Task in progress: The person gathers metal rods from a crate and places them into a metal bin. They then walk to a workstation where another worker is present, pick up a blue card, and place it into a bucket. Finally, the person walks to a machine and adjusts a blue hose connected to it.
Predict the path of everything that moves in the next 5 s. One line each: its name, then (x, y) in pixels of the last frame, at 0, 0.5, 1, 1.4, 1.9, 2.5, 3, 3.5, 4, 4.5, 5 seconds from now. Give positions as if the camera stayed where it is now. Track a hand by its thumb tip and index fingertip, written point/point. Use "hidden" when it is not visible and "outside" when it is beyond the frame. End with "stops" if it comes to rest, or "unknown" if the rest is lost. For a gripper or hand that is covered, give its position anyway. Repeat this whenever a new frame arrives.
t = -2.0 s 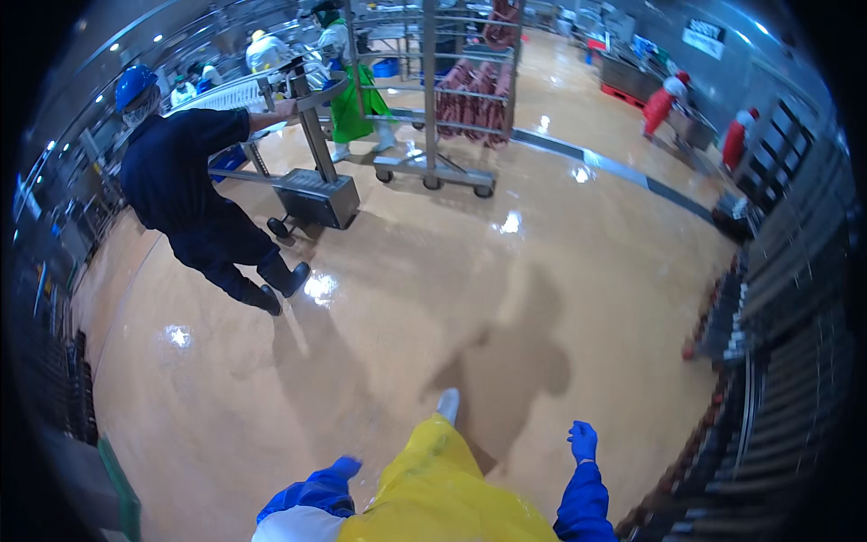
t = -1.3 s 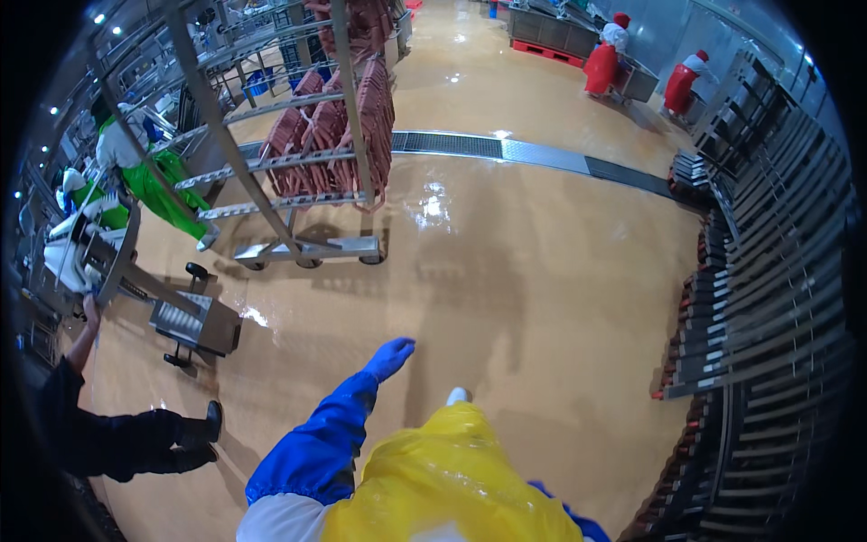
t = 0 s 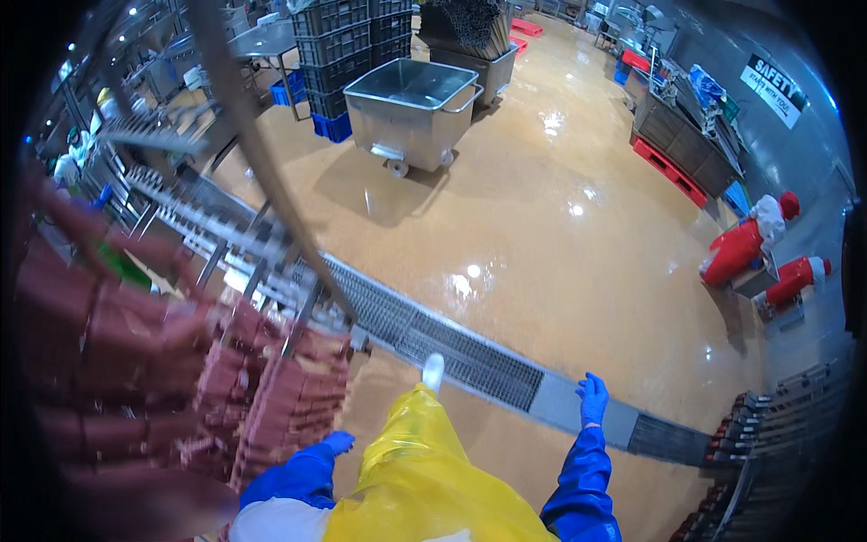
bundle of metal rods: hidden hidden hidden hidden hidden hidden (474, 4) (471, 26) (478, 10) outside outside
left hand: (355, 435)/(355, 444) (477, 181)/(474, 184) (433, 219)/(431, 224) (477, 80)/(477, 85) (475, 43)/(472, 45) (486, 6)/(472, 4) outside (502, 17)/(491, 17) (504, 4)/(497, 5) outside outside
right hand: (585, 383)/(582, 380) (542, 375)/(542, 384) (556, 114)/(554, 115) (556, 162)/(557, 168) (516, 38)/(515, 38) outside outside (497, 12)/(481, 11) outside outside outside

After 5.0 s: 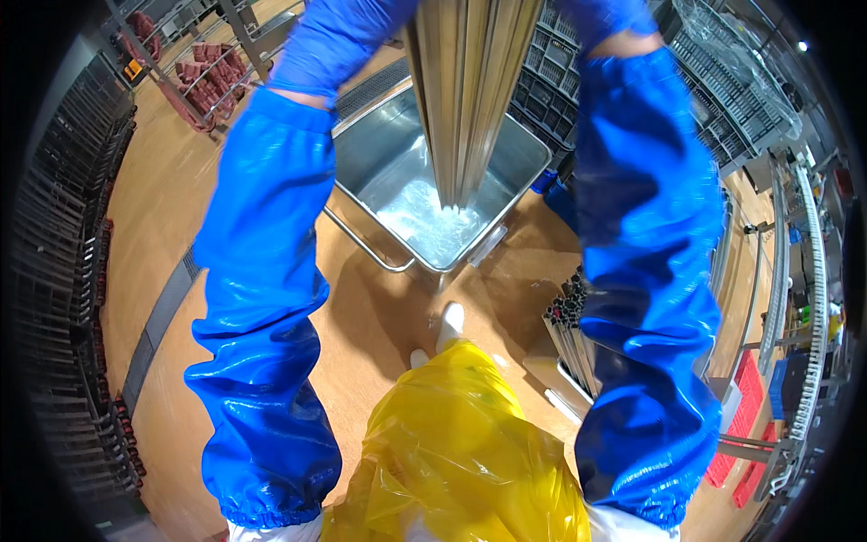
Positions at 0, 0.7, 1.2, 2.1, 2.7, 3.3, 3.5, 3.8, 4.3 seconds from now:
bundle of metal rods: (467, 54) (475, 133) (492, 160) stops
bundle of metal rods: hidden hidden hidden (716, 279) (700, 313) (846, 295) hidden hidden (523, 100)
left hand: outside (472, 114)/(463, 95) (550, 205)/(563, 189) (717, 277)/(686, 218) (722, 351)/(707, 306) unknown
right hand: outside (476, 126)/(501, 122) (641, 250)/(642, 226) (712, 223)/(704, 215) (703, 345)/(700, 305) unknown

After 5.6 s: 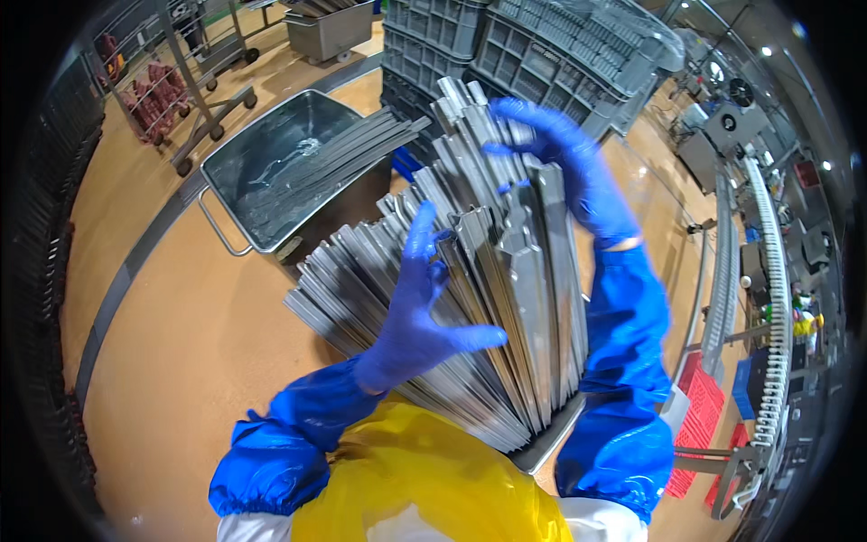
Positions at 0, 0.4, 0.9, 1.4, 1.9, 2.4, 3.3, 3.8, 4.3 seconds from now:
bundle of metal rods: (508, 291) (522, 300) (414, 168) (256, 92) (152, 105) (308, 97) hidden hidden hidden
bundle of metal rods: hidden hidden hidden hidden hidden hidden (521, 221) (513, 325) (455, 315)
left hand: (494, 331)/(446, 208) (529, 368)/(514, 320) (496, 348)/(481, 302) (214, 124)/(205, 109) (148, 123)/(140, 116) (289, 134)/(290, 122) (506, 184)/(512, 148) (264, 226)/(368, 148) (441, 356)/(449, 337)
right hand: (537, 201)/(502, 165) (529, 341)/(531, 286) (458, 302)/(495, 204) (125, 111)/(162, 77) (88, 113)/(106, 81) (286, 111)/(308, 110) (457, 105)/(469, 70) (500, 352)/(517, 265) (479, 344)/(495, 295)

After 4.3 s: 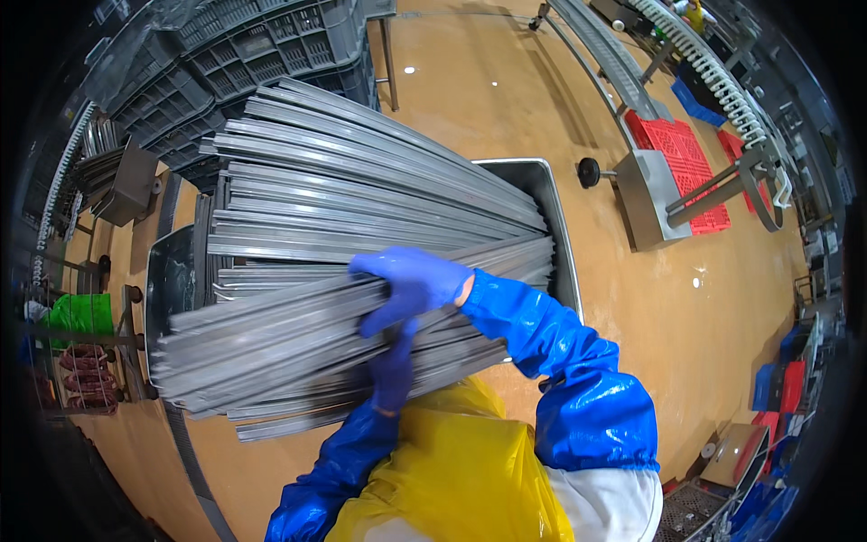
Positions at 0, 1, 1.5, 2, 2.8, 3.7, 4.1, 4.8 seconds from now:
bundle of metal rods: (352, 318) hidden hidden (177, 296) hidden hidden hidden hidden
bundle of metal rods: hidden hidden hidden hidden (292, 166) (345, 169) (354, 160) (114, 195)

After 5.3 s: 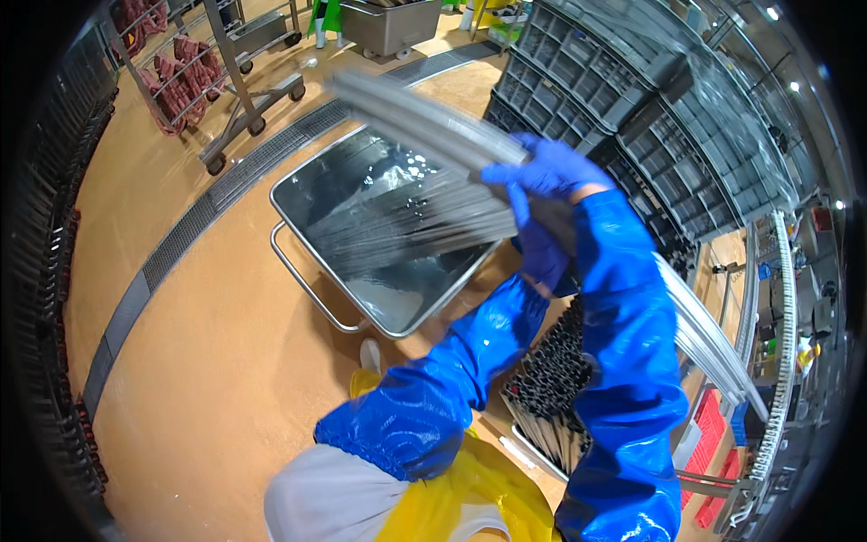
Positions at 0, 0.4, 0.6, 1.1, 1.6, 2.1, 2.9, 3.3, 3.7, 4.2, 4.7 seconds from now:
wheeled stainless steel bin: (386, 230) (386, 230) (386, 230) (386, 230) (386, 230) (386, 230) (386, 230) (386, 230) (380, 248) (378, 244) (381, 226)
bundle of metal rods: (542, 196) (501, 266) (486, 275) (466, 247) hidden hidden hidden hidden hidden hidden hidden
left hand: (518, 177)/(560, 162) (392, 269)/(418, 272) (392, 275)/(413, 284) (424, 238)/(426, 254) (322, 254)/(317, 232) (290, 225)/(288, 221) (283, 319)/(282, 313) (300, 356)/(300, 349) (310, 362)/(310, 356) (312, 351)/(311, 345) (310, 331)/(306, 321)
right hand: (490, 178)/(517, 138) (378, 229)/(393, 219) (373, 241)/(378, 237) (548, 269)/(558, 278) (460, 256)/(470, 251) (367, 323)/(373, 317) (410, 361)/(419, 355) (432, 366)/(438, 359) (446, 369)/(448, 361) (443, 348)/(448, 340) (437, 329)/(443, 321)

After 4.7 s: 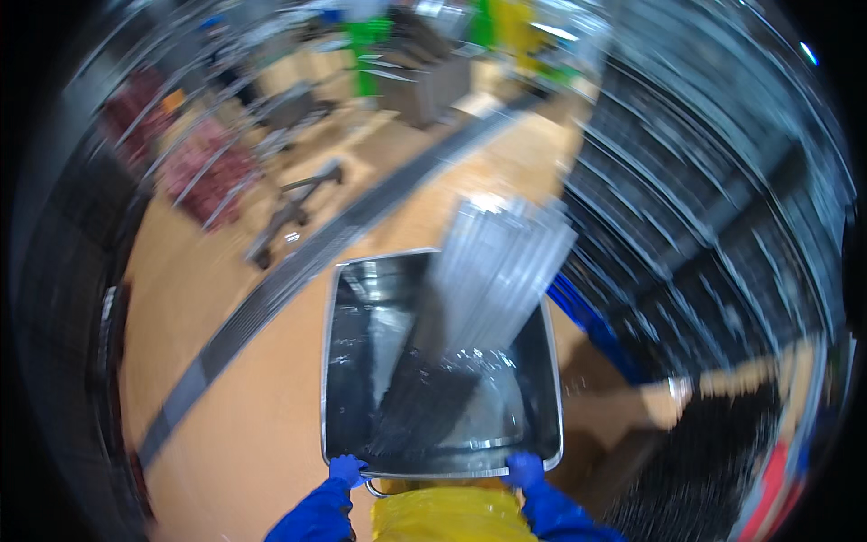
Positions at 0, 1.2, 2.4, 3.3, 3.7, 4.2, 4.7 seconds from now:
wheeled stainless steel bin: (440, 366) (432, 286) (433, 179) (449, 131) (464, 118) (487, 101) (507, 91)
left hand: (371, 477)/(366, 465) (358, 376)/(353, 373) (355, 226)/(351, 221) (378, 146)/(376, 140) (397, 124)/(395, 118) (423, 102)/(422, 98) (444, 90)/(442, 88)
right hand: (503, 477)/(510, 468) (496, 355)/(501, 349) (465, 232)/(475, 229) (458, 176)/(467, 172) (464, 149)/(473, 149) (480, 124)/(489, 127) (500, 110)/(508, 113)

